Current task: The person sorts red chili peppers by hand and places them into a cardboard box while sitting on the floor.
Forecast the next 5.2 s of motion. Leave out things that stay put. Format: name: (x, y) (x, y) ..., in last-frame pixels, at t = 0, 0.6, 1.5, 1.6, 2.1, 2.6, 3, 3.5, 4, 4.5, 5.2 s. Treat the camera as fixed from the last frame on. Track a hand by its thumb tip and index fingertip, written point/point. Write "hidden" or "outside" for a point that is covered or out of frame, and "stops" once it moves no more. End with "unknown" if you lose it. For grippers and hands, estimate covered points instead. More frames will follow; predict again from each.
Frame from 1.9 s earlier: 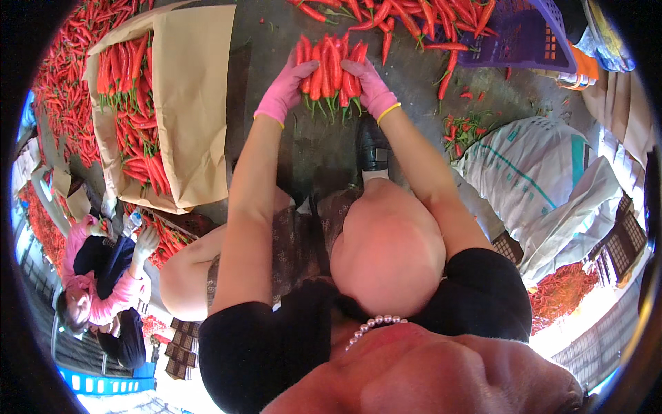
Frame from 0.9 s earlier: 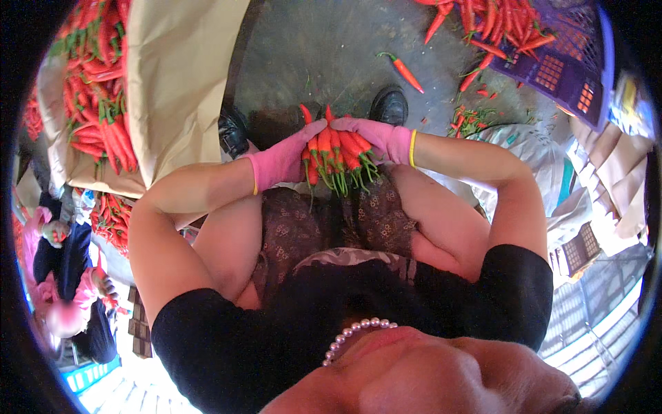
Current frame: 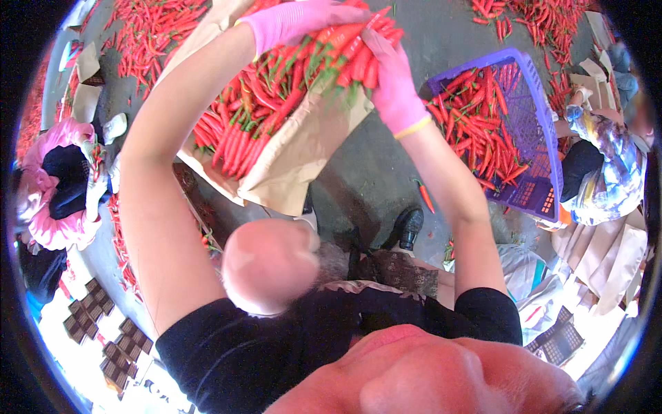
bunch of red chili peppers: (346, 54) (301, 46) (300, 38) (290, 33) (287, 35) (278, 34) (276, 28) (291, 46) stops
left hand: (362, 19)/(363, 27) (310, 31)/(282, 8) (311, 40)/(288, 10) (277, 41)/(248, 22) (251, 71)/(217, 61) (264, 68)/(246, 61) (273, 51)/(256, 37) (266, 36)/(261, 31) (274, 90)/(240, 52) (208, 114)/(192, 92) (257, 67)/(236, 60)
right hand: (371, 30)/(364, 22) (328, 22)/(321, 21) (330, 63)/(325, 50) (326, 64)/(319, 51) (281, 5)/(283, 3) (310, 59)/(294, 44) (314, 59)/(292, 50) (326, 12)/(317, 5) (277, 45)/(271, 45) (326, 32)/(318, 24) (293, 23)/(285, 15)

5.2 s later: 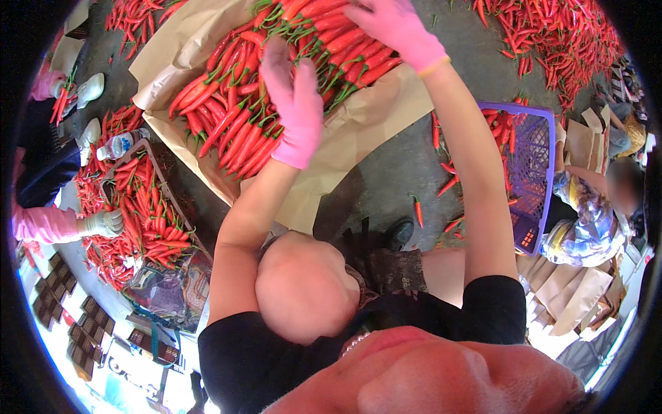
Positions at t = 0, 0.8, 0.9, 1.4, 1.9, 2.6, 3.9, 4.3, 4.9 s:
purple plastic basket: (517, 174) (517, 174) (517, 174) (517, 174) (517, 174) (517, 174) (476, 101) (510, 198) (510, 198)
small handful of red chili peppers: hidden hidden hidden hidden hidden hidden hidden (433, 231) (451, 233)
left hand: (300, 58)/(269, 39) (263, 57)/(240, 36) (248, 39)/(216, 20) (379, 140)/(390, 114) (427, 187)/(441, 183) (458, 182)/(471, 173) (471, 77)/(466, 63) (437, 207)/(449, 205) (437, 217)/(439, 203)
right hand: (349, 16)/(342, 2) outside outside (459, 164)/(457, 160) (496, 190)/(505, 189) (452, 182)/(470, 176) (479, 163)/(479, 162) (431, 236)/(432, 231) (442, 233)/(441, 231)

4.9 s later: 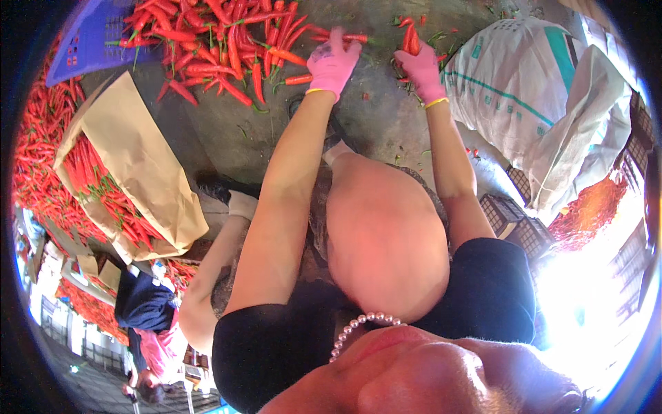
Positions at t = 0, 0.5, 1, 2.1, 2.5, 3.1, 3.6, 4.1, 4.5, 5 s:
bunch of red chili peppers: hidden hidden (156, 122) (178, 98) (193, 106) (193, 127) (203, 74) (183, 138) (231, 110) (254, 109)
small handful of red chili peppers: (411, 39) (344, 28) (337, 44) hidden hidden hidden hidden hidden hidden hidden
left hand: (358, 46)/(343, 32) (337, 68)/(309, 33) (165, 122)/(161, 125) (184, 110)/(177, 106) (192, 115)/(187, 103) (191, 136)/(186, 123) (209, 83)/(196, 79) (195, 137)/(191, 135) (238, 119)/(227, 119) (249, 113)/(246, 99)
right hand: (395, 50)/(399, 48) (343, 43)/(349, 26) (333, 65)/(329, 53) (231, 71)/(217, 68) (208, 58)/(196, 47) (219, 97)/(207, 98) (217, 56)/(212, 39) (187, 88)/(182, 88) (193, 89)/(189, 86) (174, 82)/(162, 74)

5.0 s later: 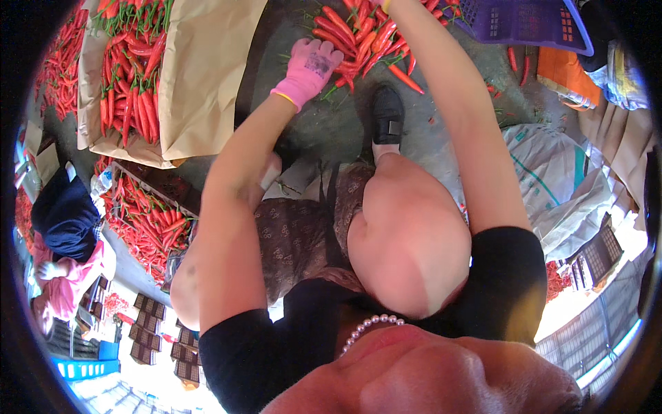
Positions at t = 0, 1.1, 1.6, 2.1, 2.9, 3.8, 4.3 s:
bunch of red chili peppers: (336, 68) (316, 46) (315, 54) (375, 93) (351, 75) (345, 78) (350, 89)
left hand: (328, 69)/(337, 56) (306, 52)/(304, 37) (315, 50)/(315, 47) (373, 97)/(371, 86) (347, 78)/(337, 54) (343, 83)/(339, 71) (348, 92)/(350, 79)
right hand: outside (331, 60)/(347, 45) (321, 47)/(328, 32) (383, 103)/(381, 84) (351, 87)/(350, 66) (352, 89)/(348, 68) (353, 91)/(357, 76)

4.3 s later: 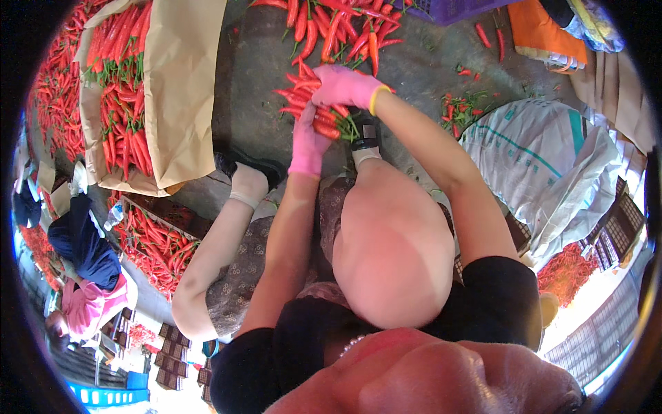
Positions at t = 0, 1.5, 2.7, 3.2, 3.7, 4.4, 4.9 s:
bunch of red chili peppers: (316, 103) (296, 85) (284, 26) (282, 45) (322, 138) (321, 143) (316, 140)
left hand: (314, 107)/(317, 94) (287, 86)/(296, 74) (276, 18)/(265, 2) (265, 29)/(287, 23) (310, 113)/(337, 124) (307, 124)/(332, 134) (306, 140)/(316, 135)
right hand: (317, 105)/(321, 90) (295, 84)/(302, 66) (282, 12)/outside (277, 30)/(295, 8) (313, 112)/(325, 106) (314, 126)/(310, 136) (313, 139)/(308, 138)

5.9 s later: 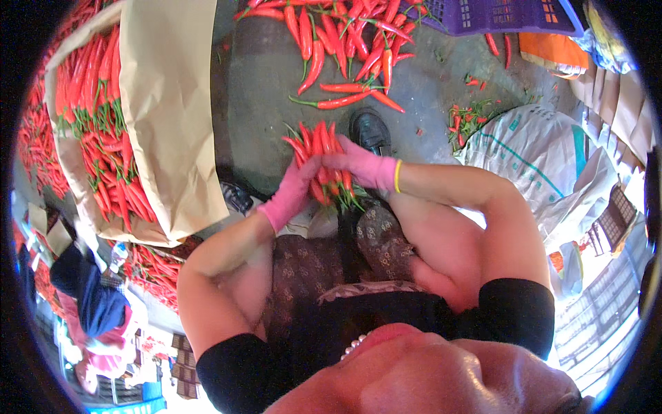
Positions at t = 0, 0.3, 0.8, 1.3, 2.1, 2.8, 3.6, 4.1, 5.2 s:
bunch of red chili peppers: (324, 164) (342, 125) (348, 133) (331, 104) (325, 92) (321, 94) (330, 116) (335, 172) (110, 222)
left hand: (319, 155)/(319, 141) (342, 115)/(341, 99) (344, 125)/(342, 109) (313, 98)/(327, 85) (315, 93)/(322, 67) (322, 93)/(321, 67) (326, 103)/(329, 89) (323, 145)/(345, 153) (107, 230)/(106, 199)
right hand: (324, 159)/(319, 142) (343, 119)/(338, 99) (352, 128)/(344, 105) (323, 103)/(327, 80) (318, 85)/(329, 38) (319, 94)/(318, 50) (329, 103)/(333, 83) (330, 149)/(324, 168) (106, 230)/(100, 227)

